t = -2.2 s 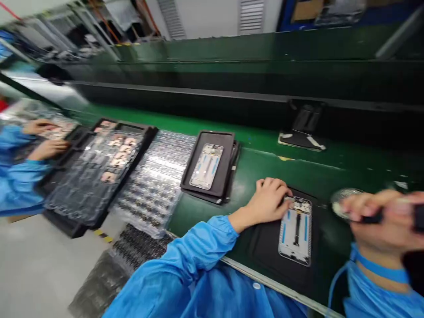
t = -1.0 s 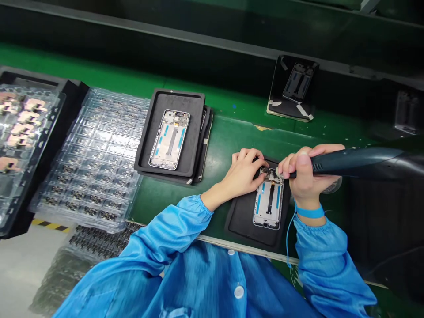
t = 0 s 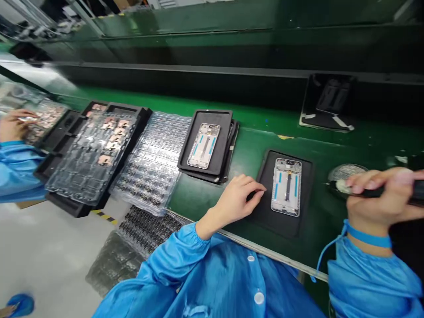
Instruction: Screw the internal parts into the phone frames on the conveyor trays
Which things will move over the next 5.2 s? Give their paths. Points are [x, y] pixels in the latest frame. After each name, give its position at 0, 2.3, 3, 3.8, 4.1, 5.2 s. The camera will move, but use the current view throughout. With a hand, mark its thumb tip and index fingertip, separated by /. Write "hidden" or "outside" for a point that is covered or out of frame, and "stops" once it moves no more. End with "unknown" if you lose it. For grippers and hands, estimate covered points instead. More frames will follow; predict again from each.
dark electric screwdriver: [401, 189] hidden outside outside outside [400, 196]
left hand: [264, 192]/[266, 193] [197, 187]/[208, 181] [287, 207]/[289, 208] [289, 193]/[289, 186] [286, 195]/[289, 189] [290, 196]/[295, 192]

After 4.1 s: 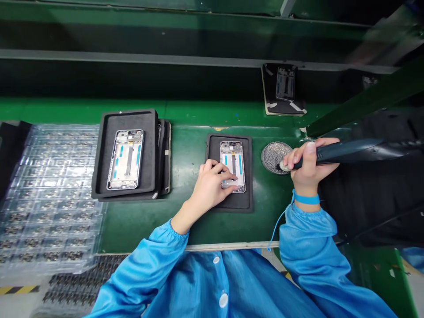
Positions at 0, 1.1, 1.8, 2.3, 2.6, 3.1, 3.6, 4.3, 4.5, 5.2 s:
dark electric screwdriver: [341, 152] [296, 177] [285, 182] [345, 161] [340, 155] [337, 152] [330, 148] [291, 157] [277, 159] [274, 163]
black foam tray with phone frame: [229, 173] [229, 173] [229, 173] [221, 104] [231, 93] stops
black foam tray with phone frame: [126, 154] [126, 154] [126, 154] [126, 154] [126, 154] [126, 154] [212, 180] [219, 202] stops
left hand: [235, 188]/[236, 180] [237, 187]/[240, 182] [238, 206]/[237, 183] [224, 132]/[225, 114] [165, 136]/[167, 115] [105, 156]/[106, 163] [183, 185]/[180, 163] [226, 183]/[228, 173] stops
right hand: [307, 143]/[314, 148] [258, 180]/[267, 177] [240, 186]/[251, 181] [321, 145]/[326, 153] [308, 143]/[315, 149] [304, 143]/[309, 148] [297, 143]/[305, 147] [250, 159]/[262, 158] [237, 163]/[251, 160] [235, 164]/[250, 161]

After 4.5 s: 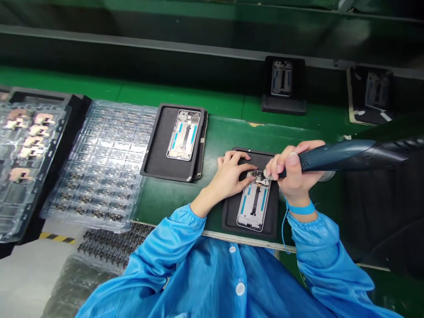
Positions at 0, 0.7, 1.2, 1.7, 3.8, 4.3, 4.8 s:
dark electric screwdriver: [335, 156] [329, 160] [323, 164] [339, 167] hidden hidden [370, 166]
left hand: [253, 179]/[256, 170] [253, 179]/[256, 170] [253, 179]/[256, 170] [256, 180]/[258, 177] [142, 167]/[145, 163] [114, 219]/[105, 213] [95, 217]/[96, 216]
right hand: [285, 155]/[296, 155] [283, 156]/[293, 157] [267, 162]/[283, 161] [291, 162]/[302, 163] unknown

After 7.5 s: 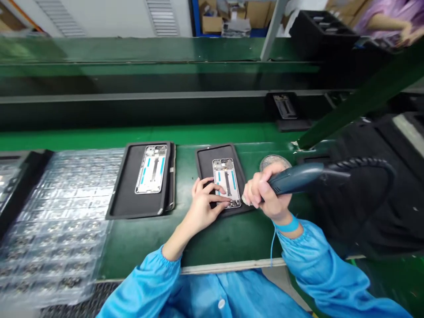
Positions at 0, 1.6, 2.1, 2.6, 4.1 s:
dark electric screwdriver: [295, 178] [275, 191] [268, 196] hidden [319, 147]
black foam tray with phone frame: [140, 179] [140, 179] [140, 179] [140, 179] [228, 218]
left hand: [225, 203]/[231, 203] [233, 206]/[235, 201] [233, 218]/[231, 192] [189, 146]/[190, 128] [212, 197]/[211, 184]
right hand: [258, 182]/[265, 181] [238, 196]/[246, 192] [226, 205]/[237, 201] unknown

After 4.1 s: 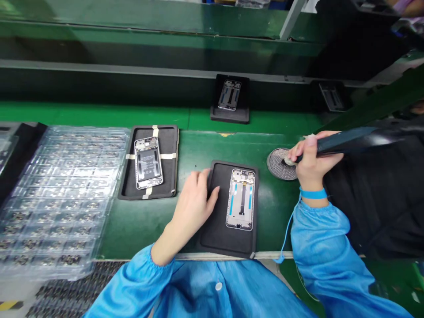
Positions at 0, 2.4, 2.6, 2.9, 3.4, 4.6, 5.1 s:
dark electric screwdriver: [341, 143] hidden [311, 168] [328, 164] [340, 165] [340, 163] [330, 157]
small black phone part: hidden [53, 281] [62, 268] [66, 262] [126, 236] [248, 223] [248, 223]
left hand: [214, 186]/[214, 173] [77, 265]/[79, 263] [69, 267]/[70, 260] [55, 260]/[57, 265] [128, 233]/[126, 232] [241, 222]/[240, 218] [232, 216]/[237, 221]

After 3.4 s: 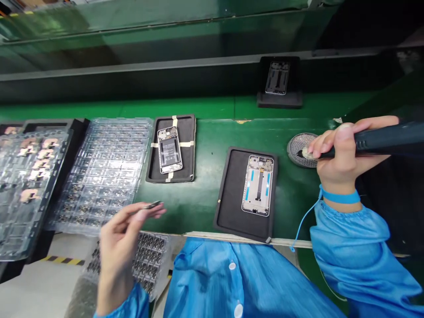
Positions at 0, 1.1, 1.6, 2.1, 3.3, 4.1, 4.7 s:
dark electric screwdriver: [378, 141] [378, 140] [364, 134] [351, 133] [369, 137] [410, 133] [398, 127]
small black phone part: [152, 206] [260, 204] [259, 205] [251, 201] [259, 195] [260, 178] [260, 178]
left hand: [154, 207]/[152, 207] [256, 207]/[255, 204] [247, 202]/[252, 207] [240, 194]/[249, 193] [253, 194]/[261, 187] [254, 185]/[250, 171] [253, 178]/[251, 154]
right hand: [340, 130]/[352, 133] [338, 129]/[348, 133] [327, 124]/[328, 134] [316, 125]/[312, 136] [322, 130]/[331, 136] [369, 119]/[374, 130] [357, 114]/[361, 126]

